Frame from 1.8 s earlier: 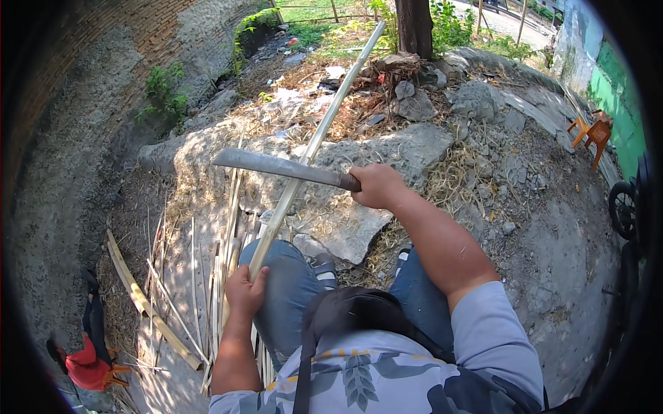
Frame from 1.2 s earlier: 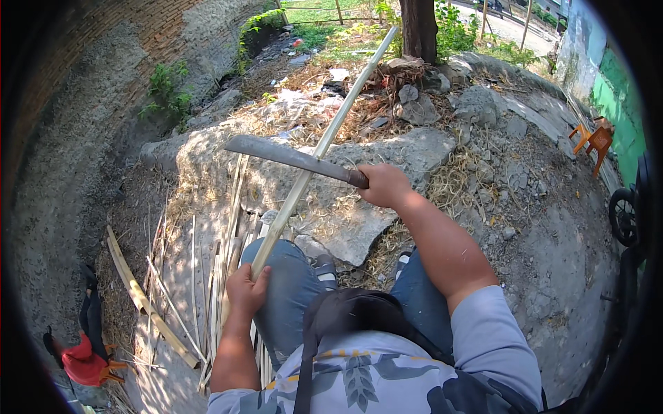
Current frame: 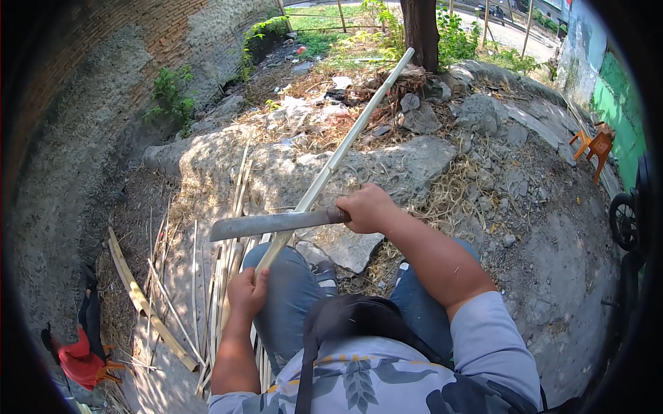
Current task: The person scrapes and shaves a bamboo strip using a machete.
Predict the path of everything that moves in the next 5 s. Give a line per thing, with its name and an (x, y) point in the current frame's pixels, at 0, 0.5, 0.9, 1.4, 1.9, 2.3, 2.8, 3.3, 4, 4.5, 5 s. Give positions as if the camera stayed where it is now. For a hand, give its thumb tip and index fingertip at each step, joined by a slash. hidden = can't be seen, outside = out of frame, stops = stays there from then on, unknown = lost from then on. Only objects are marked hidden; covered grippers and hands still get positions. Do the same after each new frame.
machete with brown handle: (284, 221) (312, 167) (280, 235) (351, 124) (286, 221) (319, 156) (293, 194) (283, 227) (286, 227) (317, 170) (300, 202)
long pale bamboo strip: (331, 165) (330, 164) (329, 156) (332, 160) (337, 162) (329, 165) (326, 159) (326, 159) (330, 176) (288, 206) (280, 205)
left hand: (267, 270)/(256, 283) (265, 270)/(254, 284) (264, 270)/(254, 283) (263, 269)/(252, 284) (262, 270)/(252, 285) (263, 269)/(253, 284) (264, 268)/(254, 283) (262, 269)/(252, 284) (255, 292)/(245, 307) (247, 338)/(248, 349) (251, 339)/(262, 347)
right hand: (351, 219)/(348, 212) (369, 196)/(372, 188) (347, 220)/(346, 213) (382, 179)/(387, 172) (356, 212)/(353, 204) (371, 195)/(372, 187) (362, 208)/(361, 200) (350, 215)/(349, 206) (355, 214)/(352, 209) (374, 200)/(375, 192) (368, 210)/(366, 203)

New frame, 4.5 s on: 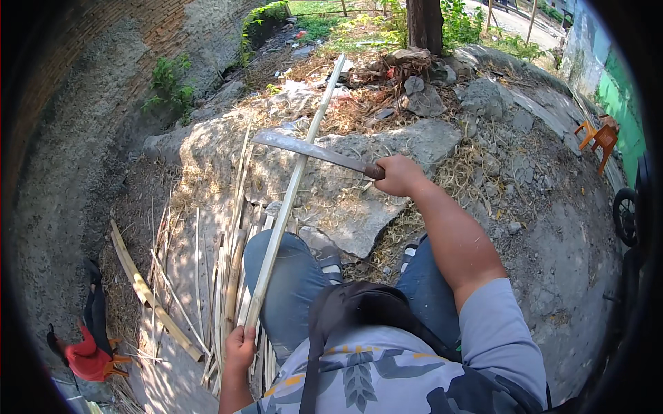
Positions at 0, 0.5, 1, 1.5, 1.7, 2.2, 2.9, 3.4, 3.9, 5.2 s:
machete with brown handle: (321, 153) (304, 187) (297, 189) (288, 210) (284, 235) (298, 182) (300, 180) (320, 146) (287, 232) (311, 167)
long pale bamboo strip: (292, 190) (283, 190) (281, 180) (296, 173) (314, 176) (314, 175) (312, 177) (311, 179) (307, 168) (317, 171)
left hand: (252, 327)/(252, 338) (256, 328)/(266, 336) (259, 328)/(260, 331) (263, 322)/(262, 329) (268, 318)/(266, 327) (258, 309)/(262, 328) (257, 305)/(261, 329) (258, 306)/(261, 327) (253, 309)/(259, 332) (259, 303)/(263, 327)
right hand: (381, 183)/(382, 176) (374, 195)/(372, 187) (368, 195)/(370, 187) (365, 206)/(363, 198) (356, 219)/(352, 213) (361, 202)/(365, 193) (361, 202)/(365, 193) (373, 184)/(374, 176) (356, 212)/(351, 204) (368, 193)/(379, 182)

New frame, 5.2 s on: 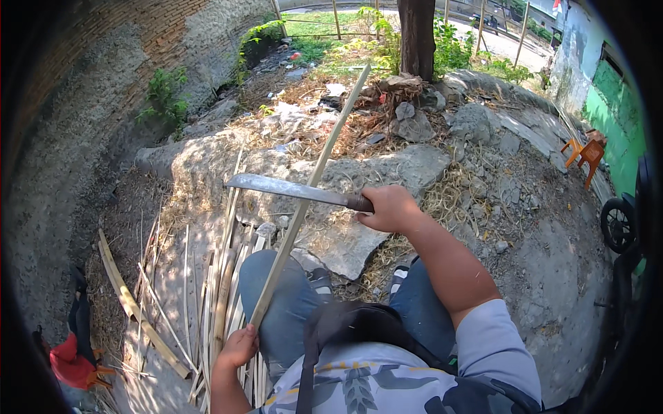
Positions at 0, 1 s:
machete with brown handle: (302, 191) (291, 203)

